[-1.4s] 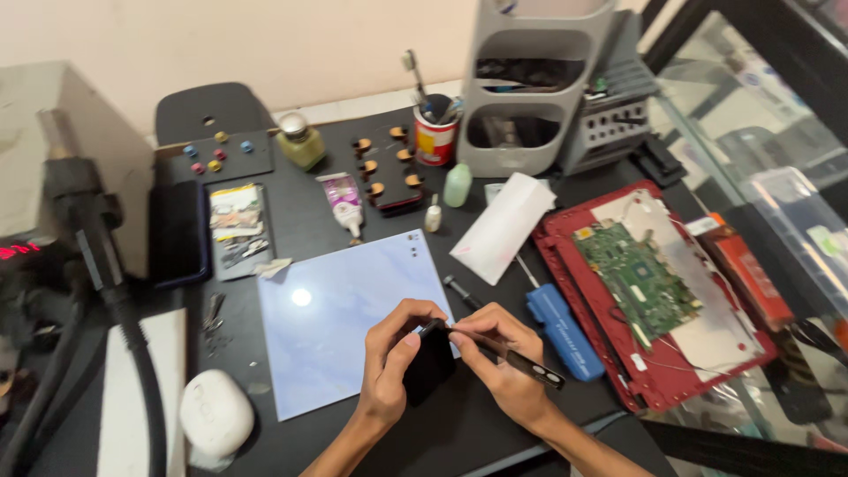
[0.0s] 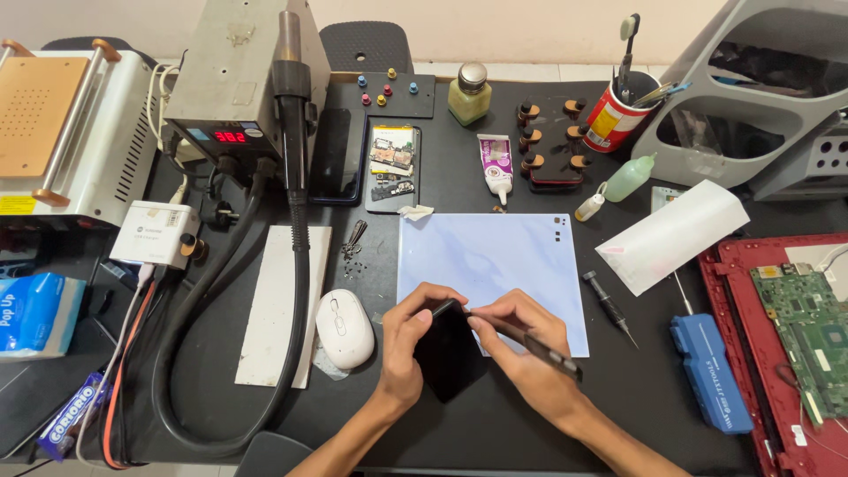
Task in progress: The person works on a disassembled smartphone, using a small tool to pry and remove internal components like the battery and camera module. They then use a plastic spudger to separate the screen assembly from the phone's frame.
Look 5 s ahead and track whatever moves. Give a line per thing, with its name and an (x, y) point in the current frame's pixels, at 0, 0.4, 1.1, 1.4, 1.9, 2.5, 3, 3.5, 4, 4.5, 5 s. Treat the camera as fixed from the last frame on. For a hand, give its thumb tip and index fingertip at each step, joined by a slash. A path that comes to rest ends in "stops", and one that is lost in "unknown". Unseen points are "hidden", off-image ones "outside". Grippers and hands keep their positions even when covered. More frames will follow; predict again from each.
flat metal pry tool with black handle: (530, 343) (528, 355) (527, 363) (526, 376) (548, 357) (530, 332) (532, 332) (532, 334) (531, 338) (522, 343) (528, 347)
right hand: (475, 326)/(476, 320) (477, 332)/(476, 326) (479, 340)/(478, 338) (483, 356)/(487, 356) (496, 351)/(501, 348) (472, 319)/(475, 318) (472, 319)/(475, 318) (473, 321)/(476, 320) (472, 322)/(474, 318) (468, 323)/(468, 319) (476, 335)/(480, 336)

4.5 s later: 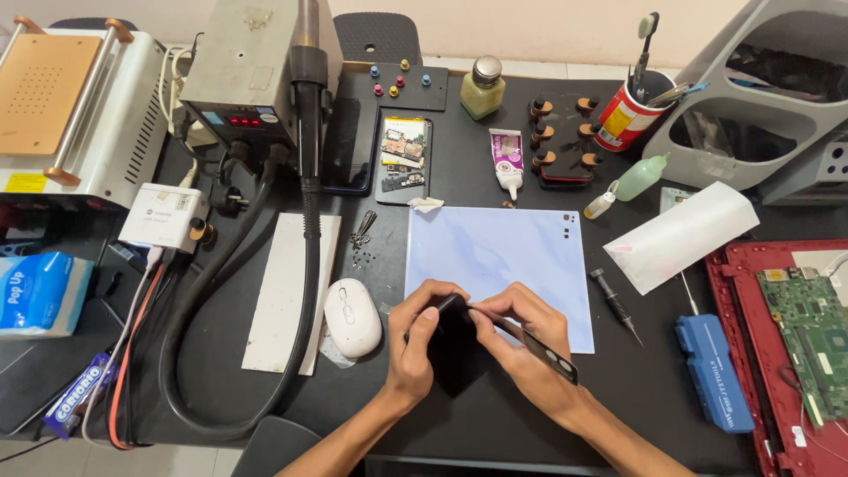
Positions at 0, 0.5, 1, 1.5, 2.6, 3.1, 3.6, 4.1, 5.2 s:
black smartphone: (454, 346) (452, 338) (453, 339) (453, 339) (453, 339) (453, 341) (454, 343) (452, 339) (451, 297)
flat metal pry tool with black handle: (530, 342) (535, 346) (538, 364) (541, 368) (556, 342) (536, 330) (533, 339) (533, 355) (547, 283)
left hand: (434, 311)/(458, 303) (427, 302)/(455, 294) (420, 297)/(453, 290) (417, 295)/(452, 290) (424, 302)/(460, 292) (432, 314)/(460, 299) (434, 316)/(460, 302) (418, 297)/(451, 290) (393, 260)/(424, 244)
right hand: (476, 320)/(476, 316) (483, 333)/(487, 334) (493, 351)/(496, 354) (496, 358)/(502, 366) (499, 328)/(499, 318) (475, 314)/(476, 306) (476, 318)/(475, 309) (483, 339)/(485, 342) (467, 360)/(491, 276)

